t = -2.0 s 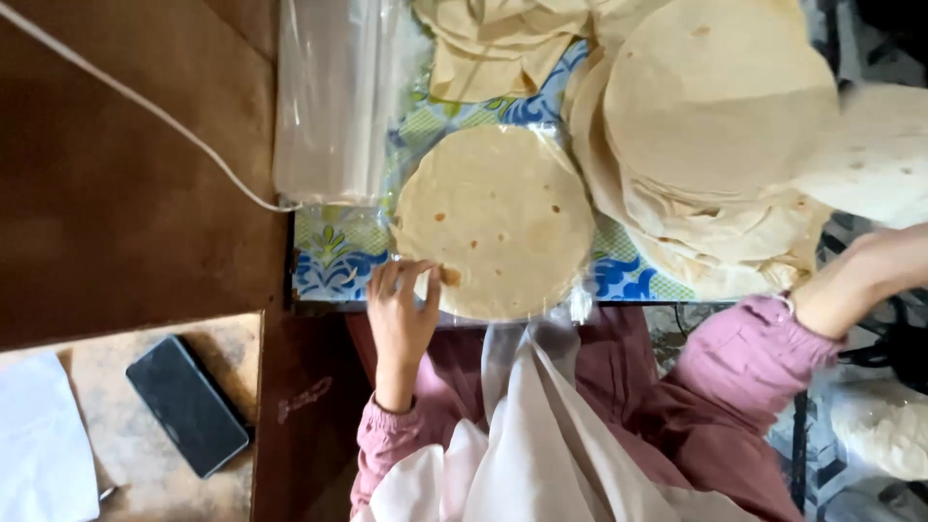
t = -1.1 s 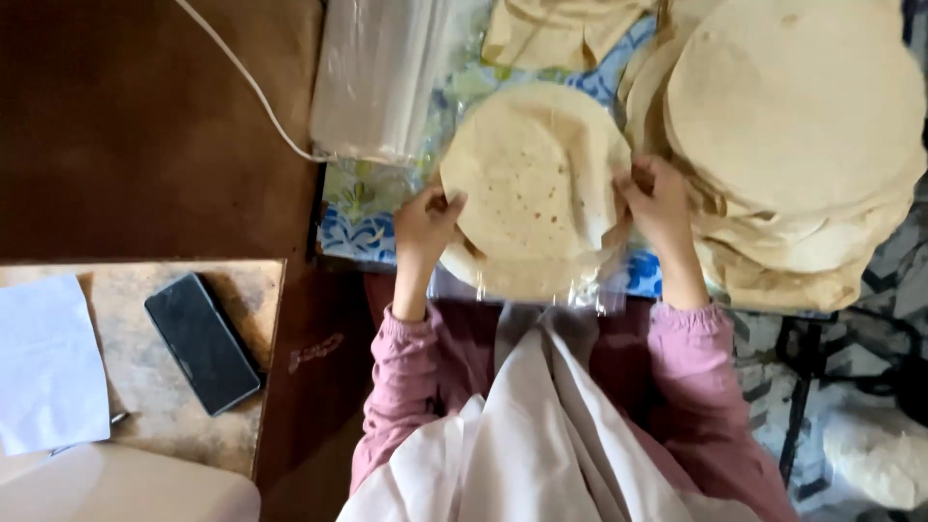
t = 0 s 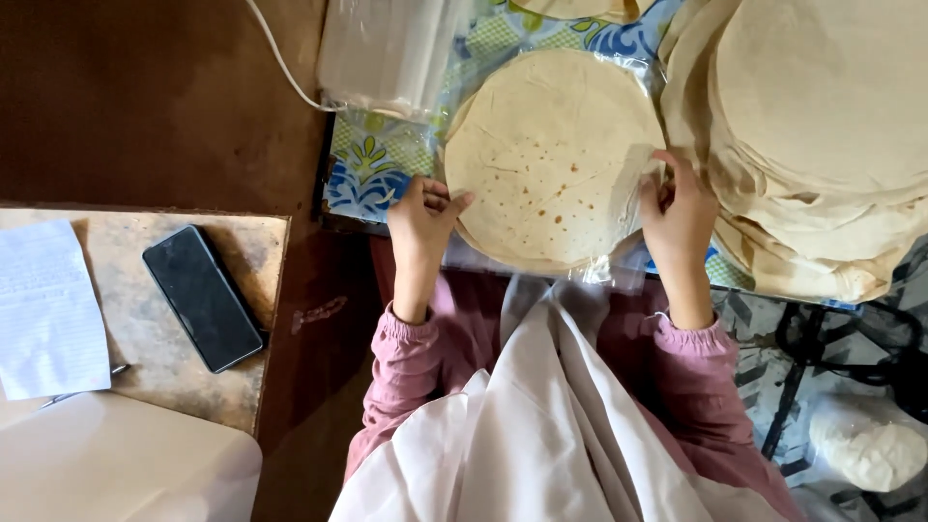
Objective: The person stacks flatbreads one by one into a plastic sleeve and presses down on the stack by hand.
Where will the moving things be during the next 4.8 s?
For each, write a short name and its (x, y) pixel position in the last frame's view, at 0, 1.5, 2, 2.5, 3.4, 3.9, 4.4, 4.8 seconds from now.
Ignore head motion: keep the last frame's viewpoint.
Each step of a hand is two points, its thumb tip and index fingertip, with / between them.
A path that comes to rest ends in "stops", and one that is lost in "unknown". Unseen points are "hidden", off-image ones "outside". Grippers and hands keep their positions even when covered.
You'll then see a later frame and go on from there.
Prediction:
round flatbread with many brown speckles: (554, 160) (583, 112) outside stops
round flatbread with faint speckles: (834, 75) (834, 75) (834, 75) (834, 75) (873, 71) (841, 68) (781, 222) (699, 431)
left hand: (470, 195)/(444, 196) (469, 187)/(446, 195) (462, 195)/(442, 200) (464, 195)/(444, 200) (614, 217)/(597, 177) (758, 232)/(766, 132) (791, 206)/(777, 128) (598, 343)/(588, 320)
right hand: (648, 178)/(658, 156) (618, 12)/outside (716, 114)/(806, 51) (779, 107)/(777, 100) (743, 139)/(752, 115) outside outside (901, 422)/(890, 429)

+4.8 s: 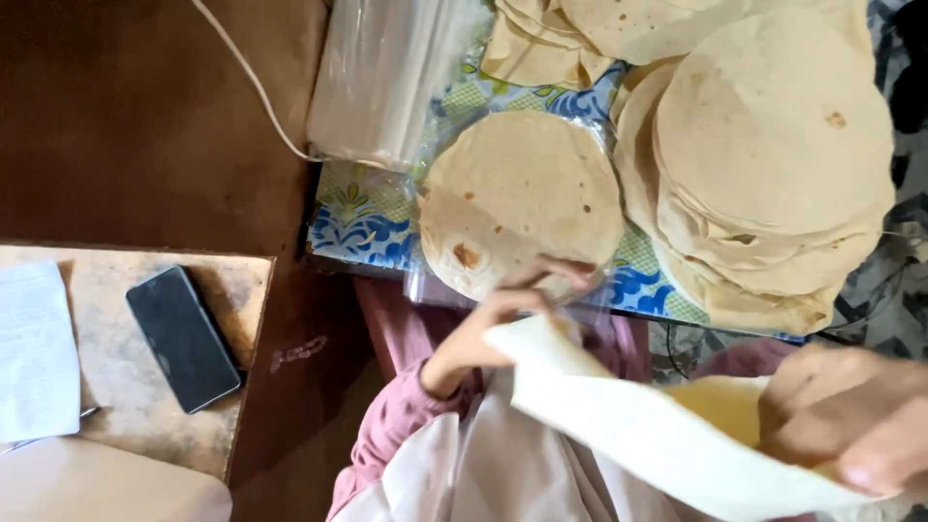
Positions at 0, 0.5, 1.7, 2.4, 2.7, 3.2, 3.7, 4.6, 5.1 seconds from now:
round flatbread with faint speckles: (660, 432) (528, 210) (508, 199) (512, 196) (537, 143) (641, 19) stops
round flatbread with small orange spots: (774, 123) (774, 123) (774, 123) (774, 123) (774, 123) (774, 123) (774, 123) (753, 114) (807, 115)
left hand: (563, 353)/(554, 333) (457, 219)/(449, 220) (444, 213)/(421, 208) (438, 220)/(429, 229) (440, 220)/(432, 219) (457, 228)/(451, 219) (463, 229)/(454, 220) (526, 254)/(517, 226) (468, 256)/(458, 236)
right hand: (823, 404)/(819, 413) (610, 192)/(608, 181) (569, 239)/(610, 163) (584, 195)/(590, 152) (607, 91)/(586, 72) (653, 150)/(707, 94) (682, 140)/(692, 121) (737, 138)/(734, 136) outside/(917, 225)

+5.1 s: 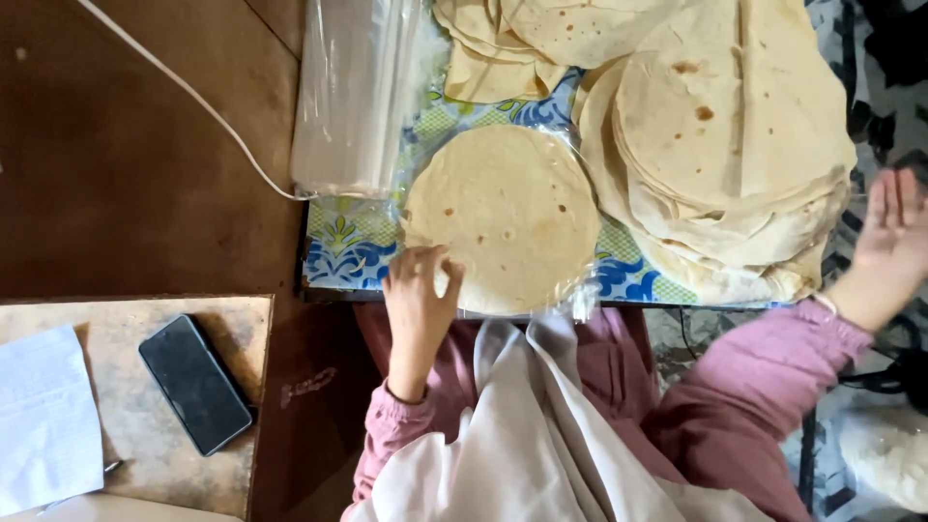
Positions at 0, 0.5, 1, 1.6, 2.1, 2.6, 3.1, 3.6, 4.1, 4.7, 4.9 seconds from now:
round flatbread with small orange spots: (783, 87) (781, 85) (685, 179) (532, 328) (501, 193) (499, 207) stops
left hand: (460, 267)/(447, 249) (461, 270)/(447, 252) (445, 275)/(430, 254) (474, 319)/(477, 309) (426, 224)/(424, 210) (447, 252)/(388, 212) (443, 268)/(405, 236) (438, 269)/(419, 254) (442, 254)/(423, 238) (474, 255)/(421, 208) (472, 252)/(419, 207)
right hand: outside/(914, 181) (803, 84)/(824, 72) unknown

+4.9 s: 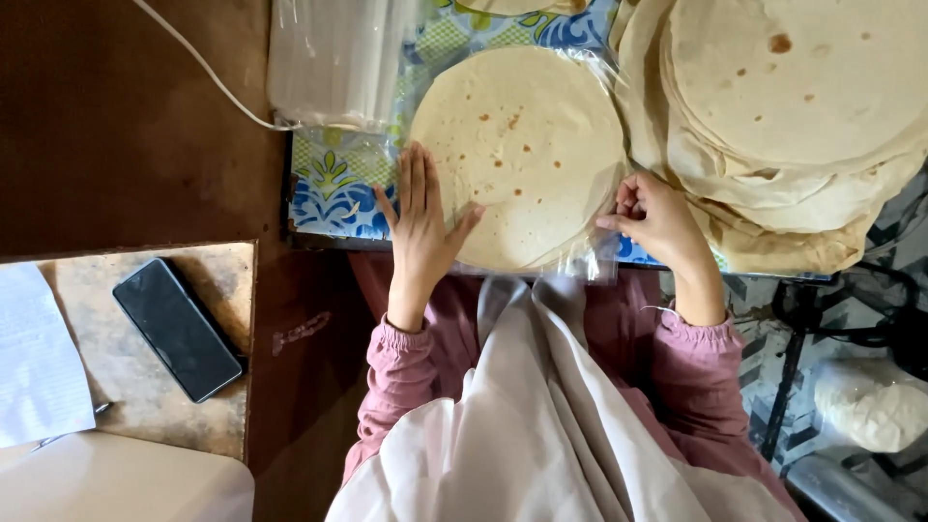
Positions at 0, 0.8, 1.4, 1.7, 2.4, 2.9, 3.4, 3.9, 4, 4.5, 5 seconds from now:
clear plastic sheet: hidden hidden (339, 23) (336, 4) (518, 218) (518, 268) (527, 171) (523, 168) (522, 165) stops
left hand: (480, 207)/(422, 152) (410, 124)/(374, 89) (351, 68)/(298, 42) (349, 16)/outside (575, 249)/(570, 233) (460, 210)/(465, 204) (443, 87)/(422, 95) (420, 165)/(412, 162) (418, 174)/(418, 172) (408, 181)/(399, 179) (518, 191)/(460, 118)
right hand: (599, 223)/(624, 207) (601, 242)/(604, 189) (597, 239)/(601, 191) (599, 240)/(603, 194) (543, 324)/(545, 184) (620, 264)/(602, 241) (628, 112)/(627, 115) (630, 125)/(655, 91) (631, 120)/(651, 89) (617, 132)/(616, 101) (542, 184)/(558, 121)

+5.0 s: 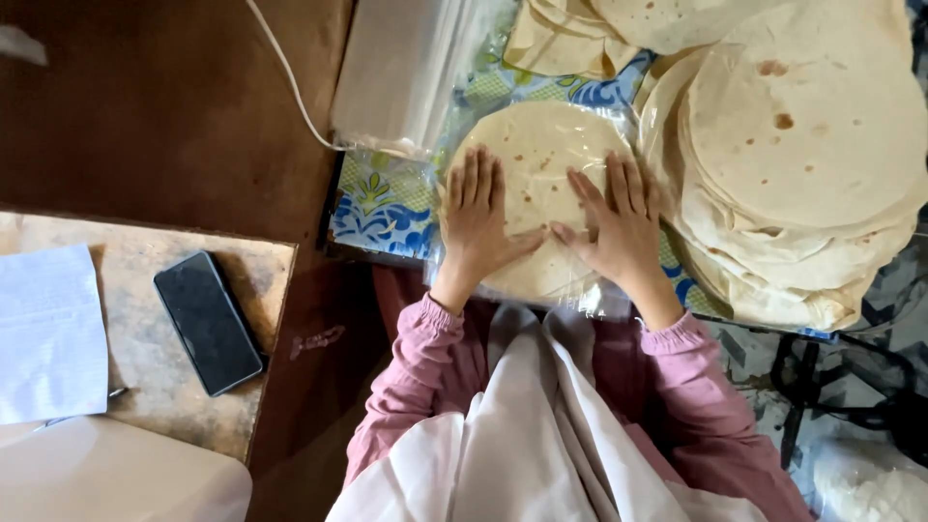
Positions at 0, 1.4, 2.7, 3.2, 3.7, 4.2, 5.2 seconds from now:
round flatbread with two large brown spots: (806, 122) (806, 122) (806, 122) (806, 122) (806, 122) (870, 140) (874, 120)
left hand: (540, 228)/(494, 157) (538, 235)/(491, 168) (536, 234)/(493, 167) (536, 232)/(495, 166) (539, 226)/(511, 180) (533, 222)/(516, 185) (701, 101)/(681, 90)
right hand: (563, 223)/(582, 168) (901, 70)/(889, 70) (791, 47)/(772, 31) (763, 46)/(763, 28) (689, 88)/(740, 55) (783, 72)/(787, 78) (761, 98)/(776, 81)

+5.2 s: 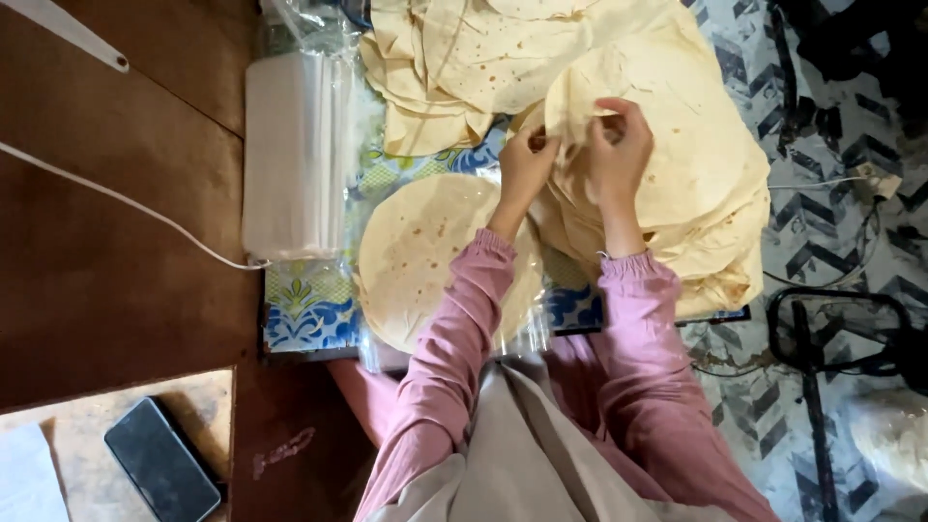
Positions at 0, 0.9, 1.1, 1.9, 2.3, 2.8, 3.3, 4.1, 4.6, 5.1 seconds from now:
round flatbread with two large brown spots: (645, 130) (808, 191) (819, 270) (475, 363) (432, 273) (433, 253) (428, 240) (436, 249) stops
clear plastic sheet: hidden hidden hidden hidden hidden hidden hidden (270, 182) (269, 162) (277, 161)
left hand: (560, 134)/(545, 128) (558, 157)/(583, 112) (628, 219)/(610, 121) (342, 367)/(340, 352) (370, 253)/(331, 227) (360, 255)/(321, 227) (363, 254)/(326, 231) (300, 234)/(275, 218) (294, 213)/(262, 202) (342, 214)/(318, 208)
right hand: (595, 122)/(599, 107) (873, 214)/(901, 194) (823, 281)/(820, 278) (573, 323)/(583, 327) (478, 238)/(478, 203) (494, 223)/(490, 190) (491, 210)/(479, 183) (482, 227)/(480, 199) (449, 262)/(439, 241) (401, 259)/(394, 238)

